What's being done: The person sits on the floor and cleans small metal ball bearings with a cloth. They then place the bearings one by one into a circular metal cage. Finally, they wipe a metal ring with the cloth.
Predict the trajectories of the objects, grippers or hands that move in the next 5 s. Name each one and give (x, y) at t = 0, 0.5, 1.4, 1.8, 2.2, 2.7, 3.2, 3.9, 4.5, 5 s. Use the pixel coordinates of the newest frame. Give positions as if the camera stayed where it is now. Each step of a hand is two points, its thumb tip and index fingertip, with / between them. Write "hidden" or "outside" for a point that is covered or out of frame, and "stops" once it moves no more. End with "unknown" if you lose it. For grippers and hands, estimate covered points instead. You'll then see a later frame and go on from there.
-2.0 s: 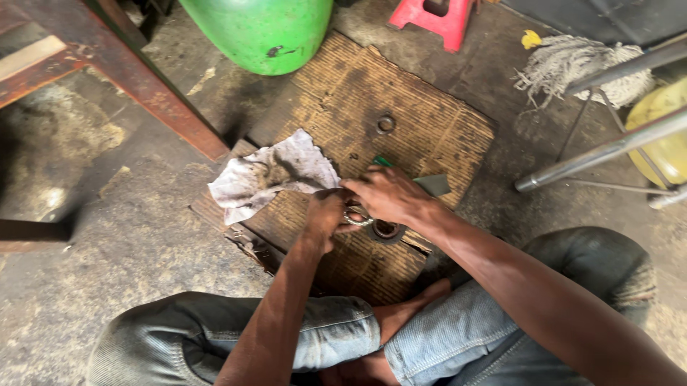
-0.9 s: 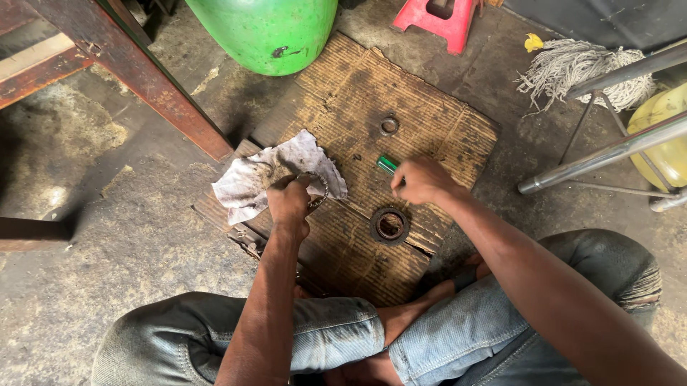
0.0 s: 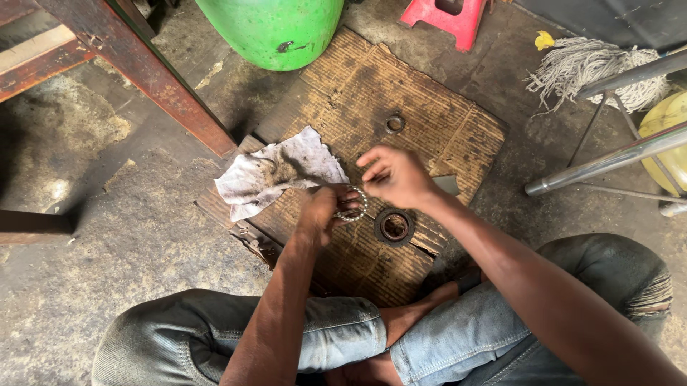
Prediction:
circular ball bearing cage: (351, 204) (359, 206) (286, 194) (283, 195) (217, 189) (275, 184) (309, 207) (356, 200) (363, 186) (361, 192)
dirty white cloth: (279, 172) (279, 172) (271, 172) (252, 160) (178, 171) (284, 168) (300, 186) (288, 183) stops
green-handled screwdriver: (424, 194) (424, 194) (424, 194) (424, 194) (424, 194) (449, 145) (462, 190) stops
left hand: (341, 189)/(353, 188) (343, 184)/(362, 188) (265, 170)/(270, 171) (257, 161)/(273, 166) (178, 167)/(188, 163) (264, 154)/(271, 157) (309, 178)/(316, 180) (341, 173)/(360, 171) (344, 167)/(361, 175) (344, 174)/(359, 179)
right hand: (369, 185)/(360, 162) (365, 195)/(355, 165) (333, 183)/(330, 179) (277, 157)/(266, 146) (410, 174)/(417, 169) (435, 154)/(439, 136) (382, 173)/(375, 161) (381, 176)/(381, 168) (385, 162)/(379, 157) (388, 167)/(378, 160)

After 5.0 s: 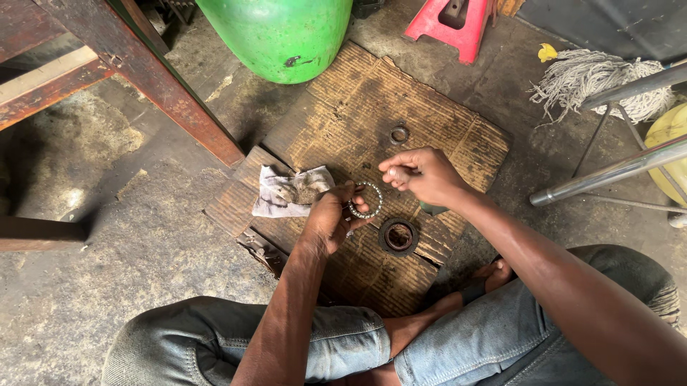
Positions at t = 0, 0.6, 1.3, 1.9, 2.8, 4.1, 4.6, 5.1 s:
circular ball bearing cage: (365, 200) (367, 200) (375, 204) (379, 215) (392, 189) (458, 155) stops
dirty white cloth: (293, 191) (293, 191) (293, 191) (293, 191) (301, 191) (335, 179) (339, 188) (353, 197)
small metal ring: (399, 135) (399, 135) (399, 135) (399, 135) (399, 135) (399, 135) (404, 145) (356, 183)
left hand: (349, 183)/(363, 187) (354, 188)/(366, 185) (362, 187)/(373, 192) (373, 195)/(378, 197) (347, 187)/(349, 187) (286, 163)/(321, 157) (314, 167)/(347, 162) (337, 176)/(361, 177)
right hand: (392, 176)/(382, 169) (396, 177)/(390, 169) (383, 193)/(372, 180) (387, 197)/(387, 190) (400, 182)/(398, 175) (387, 145)/(411, 138) (423, 137)/(396, 153) (373, 203)/(374, 171)

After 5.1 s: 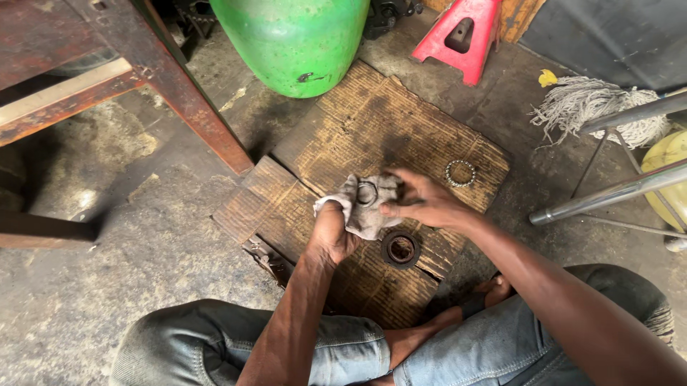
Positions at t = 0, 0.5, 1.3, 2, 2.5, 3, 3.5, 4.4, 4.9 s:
dirty white cloth: (363, 206) (366, 201) (381, 195) (376, 191) (376, 195) (368, 203) (375, 202) (377, 220) (356, 205)
left hand: (348, 185)/(371, 187) (364, 194)/(371, 194) (358, 189)/(356, 181) (347, 187)/(359, 184) (355, 191)/(362, 185) (367, 199)/(369, 188) (366, 191)/(375, 186) (362, 196)/(380, 194) (339, 193)/(359, 188)
right hand: (382, 213)/(383, 183) (373, 212)/(373, 188) (408, 193)/(399, 171) (409, 175)/(402, 177) (397, 173)/(382, 160) (381, 207)/(377, 196) (396, 189)/(393, 178) (382, 200)/(381, 189) (377, 213)/(374, 200)

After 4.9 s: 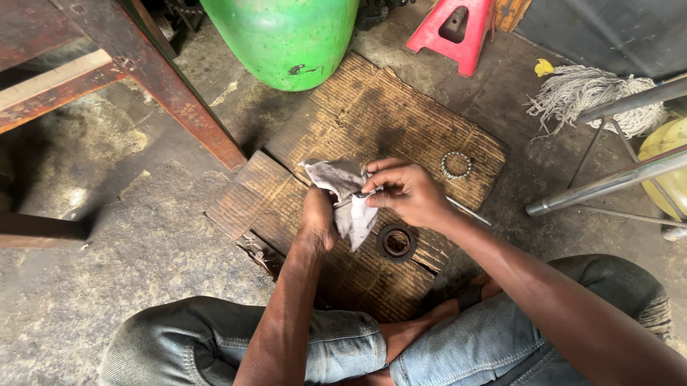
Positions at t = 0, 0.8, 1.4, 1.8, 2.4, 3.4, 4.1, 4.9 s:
dirty white cloth: (348, 199) (367, 205) (366, 210) (368, 225) (362, 204) (366, 203) (372, 205) (377, 188)
small metal ring: hidden hidden hidden hidden (359, 184) (374, 174) hidden hidden
left hand: (331, 187)/(352, 182) (352, 175)/(369, 177) (364, 183)/(371, 190) (370, 191)/(374, 195) (345, 177)/(359, 182) (350, 197)/(354, 177) (354, 182)/(359, 177) (360, 184)/(360, 178)
right hand: (370, 208)/(366, 194) (380, 190)/(373, 184) (372, 210)/(366, 179) (378, 207)/(372, 193) (381, 208)/(363, 176) (380, 191)/(375, 179) (379, 192)/(375, 157) (392, 165)/(383, 157)

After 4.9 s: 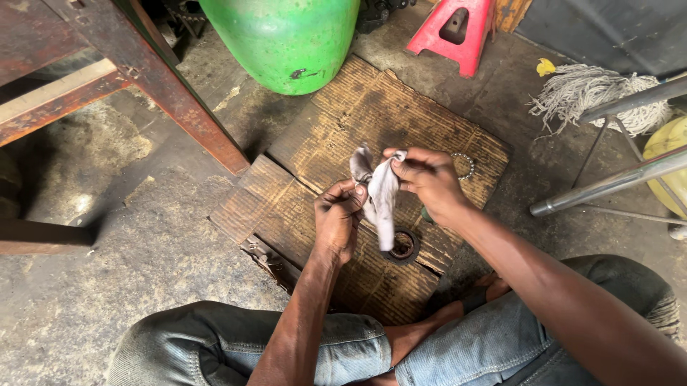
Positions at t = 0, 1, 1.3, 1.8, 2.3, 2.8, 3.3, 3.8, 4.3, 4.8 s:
dirty white cloth: (379, 193) (372, 189) (379, 200) (385, 210) (385, 204) (378, 195) (377, 206) (374, 199) (370, 212) (376, 215)
small metal ring: hidden (358, 180) (367, 182) (376, 192) (373, 193) (370, 195) (372, 193) (377, 182) (381, 182) hidden
left hand: (362, 189)/(362, 183) (344, 181)/(349, 171) (351, 182)/(355, 172) (368, 191)/(370, 185) (374, 195)/(376, 194) (354, 185)/(359, 190) (355, 183)/(361, 177) (352, 196)/(363, 191) (355, 202)/(366, 198) (365, 187)/(370, 195)
right hand: (393, 170)/(384, 161) (407, 177)/(398, 170) (401, 172)/(391, 159) (388, 193)/(380, 178) (382, 189)/(379, 179) (397, 193)/(388, 159) (382, 188)/(376, 173) (389, 179)/(383, 164) (391, 184)/(390, 161) (385, 199)/(380, 163)

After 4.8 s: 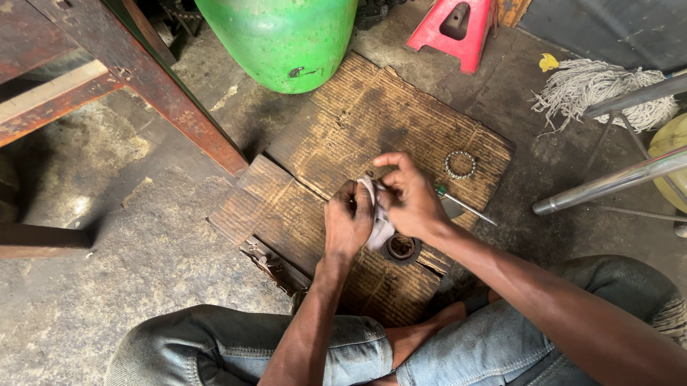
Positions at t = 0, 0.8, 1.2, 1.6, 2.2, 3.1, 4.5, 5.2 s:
dirty white cloth: (376, 217) (377, 200) (374, 211) (384, 201) (375, 196) (361, 199) (365, 201) (385, 189)
small metal ring: hidden hidden hidden hidden (382, 173) hidden hidden (359, 196)
left hand: (364, 188)/(369, 196) (365, 202)/(368, 187) (358, 196)/(362, 193) (365, 198)/(366, 195) (351, 195)/(358, 182) (353, 190)/(363, 176) (354, 192)/(362, 180) (321, 179)/(367, 170)
right hand: (384, 199)/(379, 163) (388, 192)/(387, 166) (377, 198)/(380, 171) (385, 184)/(388, 161) (398, 166)/(404, 152) (365, 205)/(365, 175) (369, 207)/(371, 182) (402, 169)/(401, 150)

